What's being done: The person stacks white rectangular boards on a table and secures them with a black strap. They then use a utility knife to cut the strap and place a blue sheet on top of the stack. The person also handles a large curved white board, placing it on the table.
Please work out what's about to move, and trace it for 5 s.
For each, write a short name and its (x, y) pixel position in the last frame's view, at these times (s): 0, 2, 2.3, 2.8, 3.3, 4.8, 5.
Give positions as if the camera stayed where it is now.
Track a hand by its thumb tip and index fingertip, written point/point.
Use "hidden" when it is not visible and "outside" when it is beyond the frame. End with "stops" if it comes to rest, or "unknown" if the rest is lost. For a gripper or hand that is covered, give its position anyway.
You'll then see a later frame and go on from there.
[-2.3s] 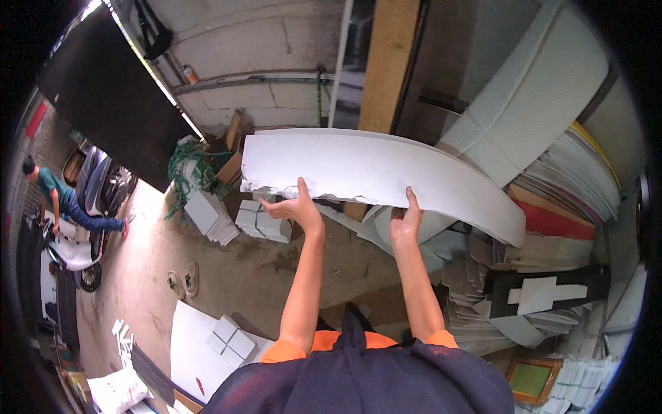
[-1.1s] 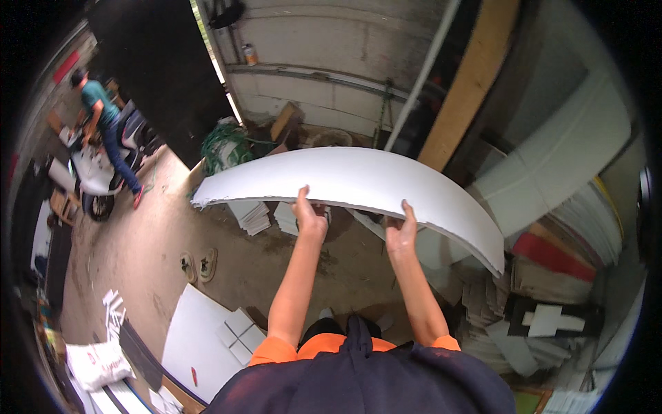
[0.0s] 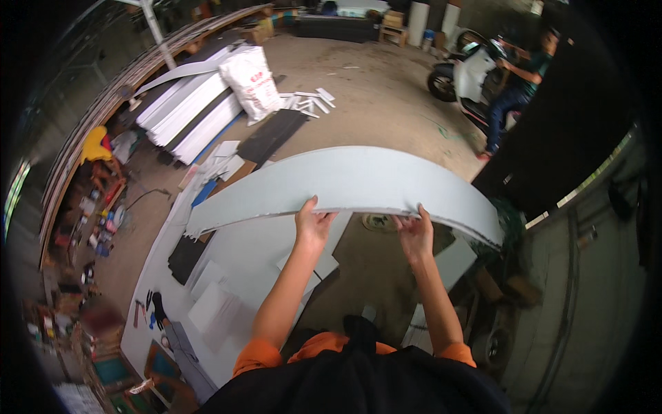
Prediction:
long white foam sheet with ragged edge: (357, 181) (204, 146) (189, 143) (174, 116) (158, 97) (178, 162) (188, 168)
left hand: (315, 196)/(320, 194) (190, 154)/(192, 157) (178, 153)/(186, 156) (158, 122)/(152, 127) (144, 99)/(140, 106) (167, 161)/(168, 162) (178, 169)/(179, 171)
right hand: (421, 205)/(412, 202) (218, 116)/(219, 119) (201, 119)/(203, 116) (183, 100)/(185, 98) (164, 88)/(169, 88) (204, 134)/(206, 138) (212, 143)/(214, 146)

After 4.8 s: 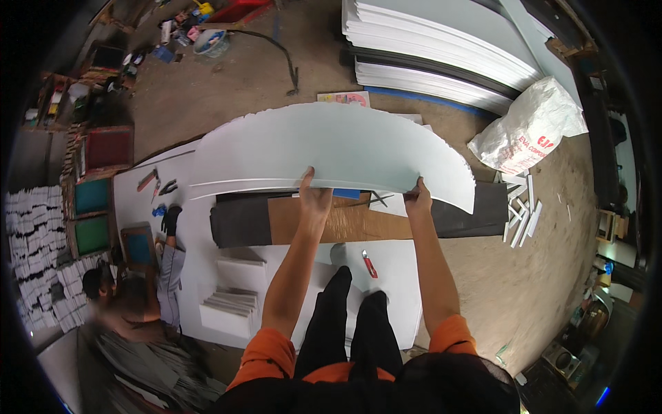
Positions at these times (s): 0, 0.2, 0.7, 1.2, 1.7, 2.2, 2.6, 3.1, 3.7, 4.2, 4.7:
long white foam sheet with ragged edge: (336, 145) (344, 140) (351, 155) (334, 160) stops
long white foam sheet: (336, 185) (342, 171) (350, 176) (345, 179) stops
strapped bundle of white boards: (321, 355) (321, 355) (321, 355) (321, 355) (321, 355) (321, 355) (321, 355) (327, 340) (325, 318) stops
left hand: (312, 168)/(315, 159) (324, 154)/(324, 151) (336, 170)/(338, 171) (322, 229)/(320, 225) (325, 345)/(322, 341) (357, 383)/(355, 382) (337, 362)/(330, 367) (335, 346)/(326, 351) (340, 325)/(325, 331) (342, 358)/(322, 361) (297, 326)/(276, 321)
right hand: (421, 177)/(416, 174) (413, 166)/(410, 165) (406, 178)/(415, 178) (400, 240)/(401, 232) (418, 253)/(413, 247) (338, 332)/(334, 330) (336, 334)/(333, 321) (334, 326)/(332, 314) (328, 298)/(324, 286) (439, 292)/(438, 287) (409, 265)/(406, 257)

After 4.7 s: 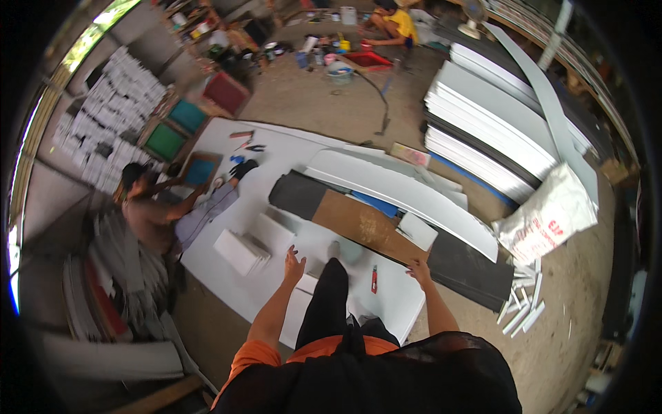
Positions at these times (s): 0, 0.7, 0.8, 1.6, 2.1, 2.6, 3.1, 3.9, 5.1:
long white foam sheet with ragged edge: (405, 191) (405, 191) (405, 191) (390, 183) (392, 181) (414, 206) (424, 217) (403, 224) (380, 231)
left hand: (304, 260)/(292, 246) (342, 196)/(337, 194) (343, 192)/(339, 190) (359, 176)/(356, 179) (358, 182)/(359, 181) (377, 205)/(379, 204) (384, 214)/(385, 211) (372, 222)/(371, 220) (359, 197)/(354, 188)
right hand: (411, 262)/(411, 259) (414, 219)/(415, 219) (410, 211)/(411, 211) (412, 204)/(412, 207) (426, 206)/(431, 206) (461, 244)/(466, 245) (455, 246)/(462, 248) (420, 245)/(429, 249) (393, 215)/(403, 208)

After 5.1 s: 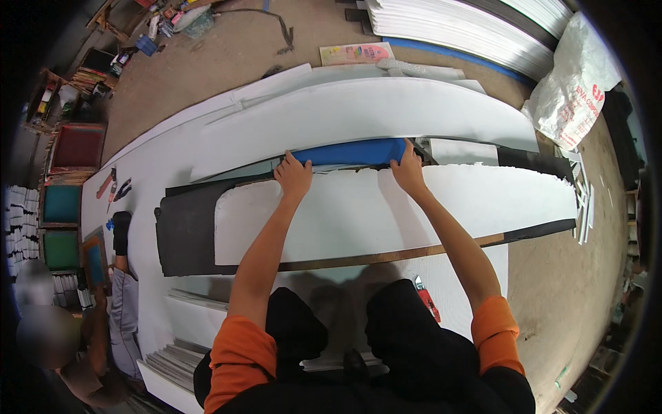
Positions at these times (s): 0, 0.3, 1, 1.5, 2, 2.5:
long white foam sheet with ragged edge: (388, 210) (388, 210) (388, 210) (400, 201) (396, 198) (452, 206)
blue rectangular sheet: (349, 153) (360, 147) (322, 233) (325, 207) (350, 211) (363, 215)
left hand: (307, 163)/(286, 152) (316, 153)/(292, 147) (244, 245)/(234, 210) (233, 234)/(216, 227) (244, 227)/(241, 229) (283, 200)/(269, 190)
right hand: (395, 162)/(408, 139) (413, 147)/(430, 134) (436, 192)/(435, 167) (400, 194)/(404, 179) (420, 213)/(421, 202) (426, 218)/(430, 205)

